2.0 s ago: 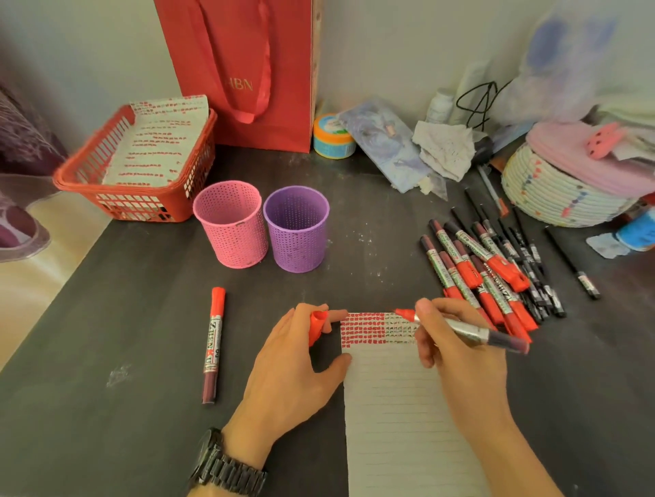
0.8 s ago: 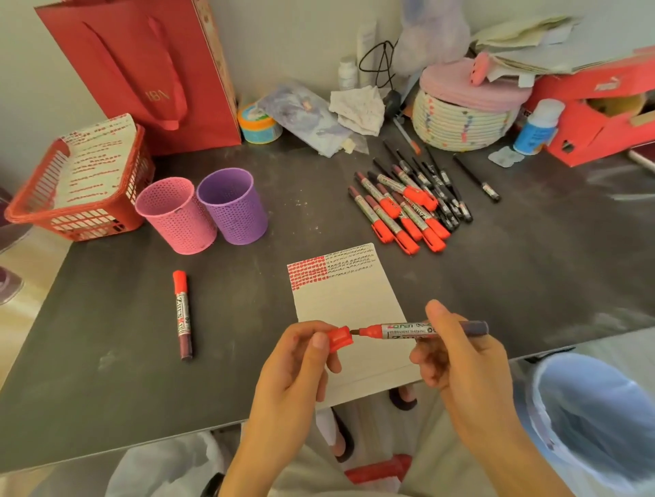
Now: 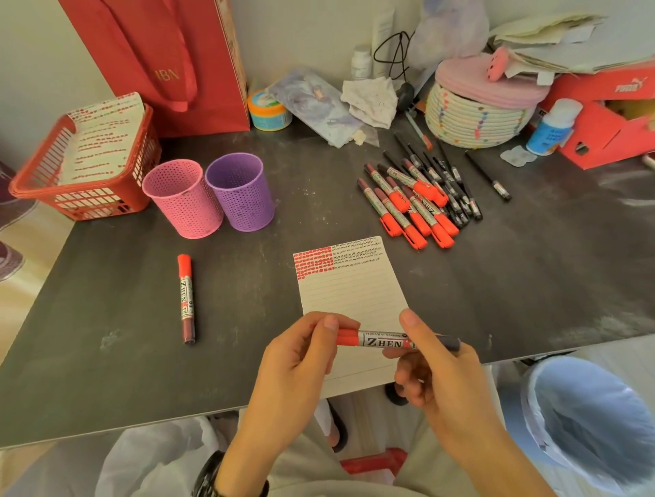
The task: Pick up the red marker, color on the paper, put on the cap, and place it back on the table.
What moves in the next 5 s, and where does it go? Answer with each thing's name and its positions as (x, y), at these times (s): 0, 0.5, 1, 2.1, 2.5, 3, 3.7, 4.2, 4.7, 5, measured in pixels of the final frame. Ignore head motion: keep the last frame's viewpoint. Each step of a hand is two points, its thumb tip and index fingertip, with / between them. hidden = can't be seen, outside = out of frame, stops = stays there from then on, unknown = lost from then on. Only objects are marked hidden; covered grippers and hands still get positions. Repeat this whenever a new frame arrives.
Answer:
red marker: (186, 298) (186, 298) (186, 298) (186, 298) (186, 298) (186, 298) (184, 297) (199, 306) (182, 304) (165, 304)
red marker: (389, 340) (364, 355) (354, 347) (343, 365) (330, 343) (209, 330) (191, 296) (204, 299) (176, 297) (159, 296)
red marker cap: (346, 337) (331, 344) (321, 324) (291, 343) (279, 351) (144, 344) (165, 270) (173, 271) hidden hidden
left hand: (329, 316)/(358, 326) (318, 315)/(346, 330) (286, 293)/(315, 284) (304, 273)/(294, 316) (310, 326)/(329, 315) (183, 329)/(180, 315) (179, 295)/(172, 269) (185, 303)/(206, 271) (164, 313)/(164, 284) (144, 323)/(142, 298)
right hand: (408, 316)/(381, 352) (385, 344)/(369, 363) (382, 344)/(353, 367) (365, 353)/(334, 378) (341, 338)/(340, 326) (239, 329)/(232, 333) (190, 312)/(197, 300) (198, 327)/(214, 305) (207, 288)/(192, 275) (180, 283)/(177, 267)

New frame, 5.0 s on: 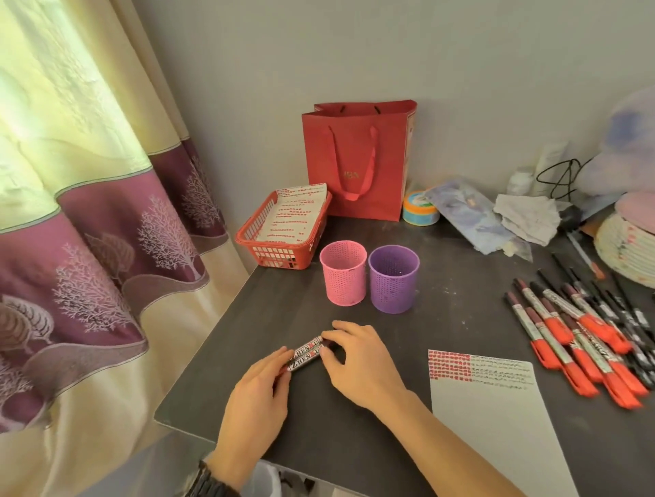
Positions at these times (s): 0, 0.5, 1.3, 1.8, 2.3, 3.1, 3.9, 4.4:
red marker: (306, 358) (299, 356) (293, 353) (297, 350) (297, 356) stops
red marker: (304, 349) (293, 352) (284, 347) (291, 343) (290, 350) stops
red marker: (532, 330) (532, 330) (532, 330) (532, 330) (532, 330) (527, 329) (532, 352) (491, 396)
red marker cap: (545, 355) (545, 355) (545, 355) (545, 355) (545, 355) (544, 355) (500, 379) hidden
left hand: (289, 369)/(292, 346) (290, 390)/(292, 367) (276, 397)/(278, 360) (286, 388)/(293, 361) (295, 400)/(297, 371) (457, 384)/(440, 340) (462, 389)/(440, 336) (463, 392)/(447, 390)
right hand: (323, 344)/(322, 328) (307, 329)/(306, 316) (293, 331)/(295, 314) (303, 330)/(303, 314) (325, 349)/(319, 317) (555, 339)/(564, 340) (510, 362)/(506, 361) (478, 384)/(469, 393)

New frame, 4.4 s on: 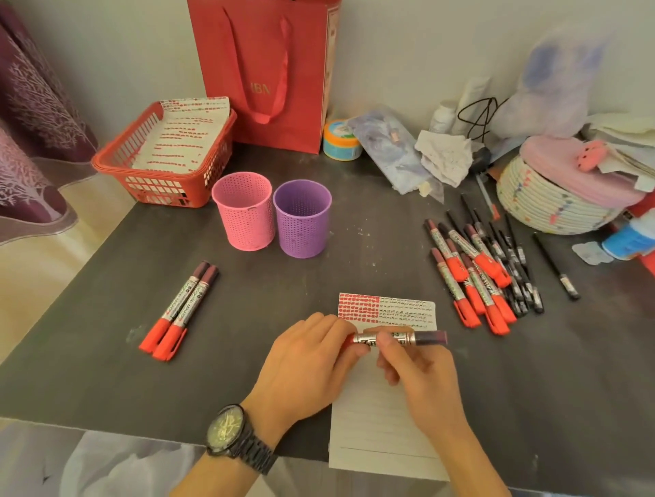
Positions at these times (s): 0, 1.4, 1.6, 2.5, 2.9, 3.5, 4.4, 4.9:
red marker: (394, 338) (393, 346) (390, 342) (404, 304) (402, 337) stops
red marker cap: hidden (355, 364) (353, 361) (315, 337) stops
left hand: (365, 340)/(352, 337) (389, 361)/(341, 380) (392, 358)/(341, 378) (349, 373)/(321, 355) (346, 370)/(315, 350) stops
right hand: (380, 333)/(372, 341) (389, 340)/(373, 354) (387, 334)/(368, 347) (368, 299)/(366, 294) (361, 314)/(370, 334) stops

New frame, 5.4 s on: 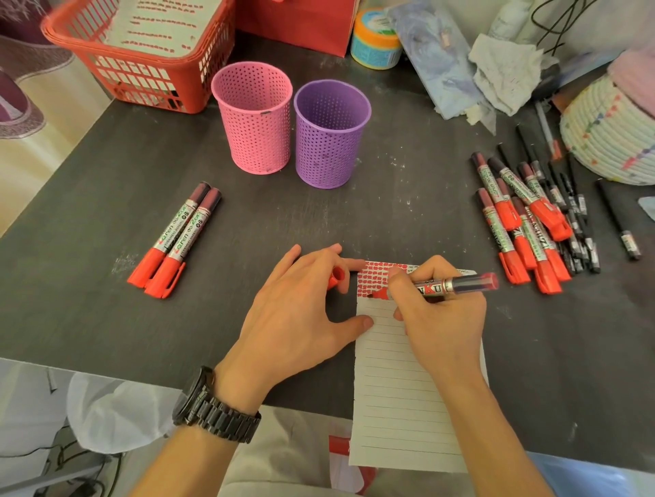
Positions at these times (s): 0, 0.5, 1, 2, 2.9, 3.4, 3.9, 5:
red marker: (434, 288) (499, 274) (611, 347) (461, 358) (426, 358) (389, 367) (123, 206) (156, 228)
red marker cap: (335, 277) (333, 278) (410, 293) (413, 330) (361, 354) (334, 366) (77, 249) (129, 266)
left hand: (377, 321)/(342, 294) (368, 300)/(348, 292) (445, 303)/(436, 279) (437, 356)/(459, 325) (411, 202)/(407, 261) (327, 366)/(345, 353) (70, 250)/(78, 244) (155, 259)/(152, 242)
right hand: (398, 264)/(401, 284) (518, 265)/(477, 248) outside/(611, 338) (512, 377)/(463, 366) (468, 370)/(424, 389) (390, 382)/(393, 354) (242, 296)/(259, 237) (226, 306)/(246, 244)

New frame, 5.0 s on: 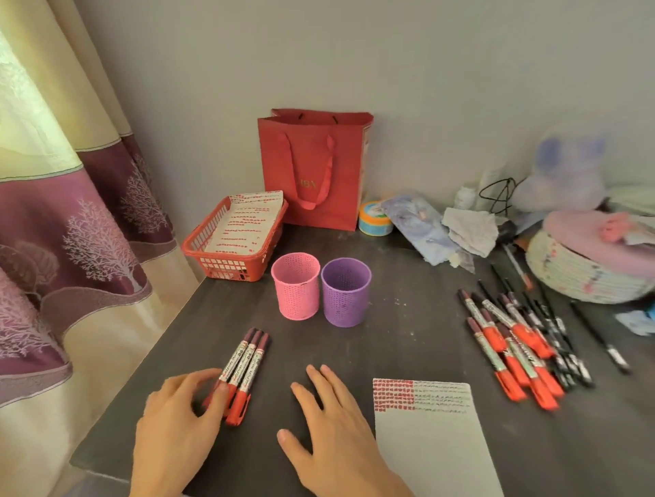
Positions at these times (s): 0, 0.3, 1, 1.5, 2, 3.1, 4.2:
red marker: (494, 359) (494, 359) (495, 360) (421, 415) (453, 459) (452, 495) (438, 384)
red marker cap: (510, 385) (510, 385) (512, 389) (441, 463) (410, 490) hidden (365, 389)
left hand: (232, 387)/(232, 375) (314, 386)/(315, 373) (396, 415)/(389, 373) (425, 426)/(428, 424) (429, 432)/(444, 496) (429, 448)/outside (398, 424)/(382, 373)
right hand: (279, 425)/(293, 373) (371, 377)/(371, 362) (502, 384)/(513, 392) (431, 479)/(437, 463) (474, 443)/(452, 435) (497, 414)/(517, 482) (412, 359)/(418, 386)

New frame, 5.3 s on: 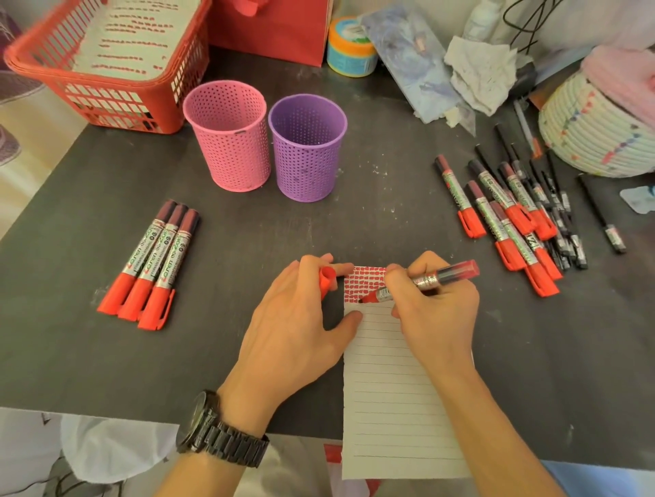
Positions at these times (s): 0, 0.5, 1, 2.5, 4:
red marker: (422, 283) (423, 282) (423, 282) (461, 309) (399, 404)
red marker cap: (325, 281) (326, 281) (326, 281) (340, 295) (333, 367)
left hand: (368, 320)/(347, 276) (367, 318)/(345, 271) (367, 318)/(344, 282) (358, 309)/(358, 284) (297, 277)/(339, 253)
right hand: (394, 265)/(403, 294) (395, 263)/(401, 290) (397, 264)/(403, 291) (475, 302)/(455, 301) (406, 424)/(399, 379)

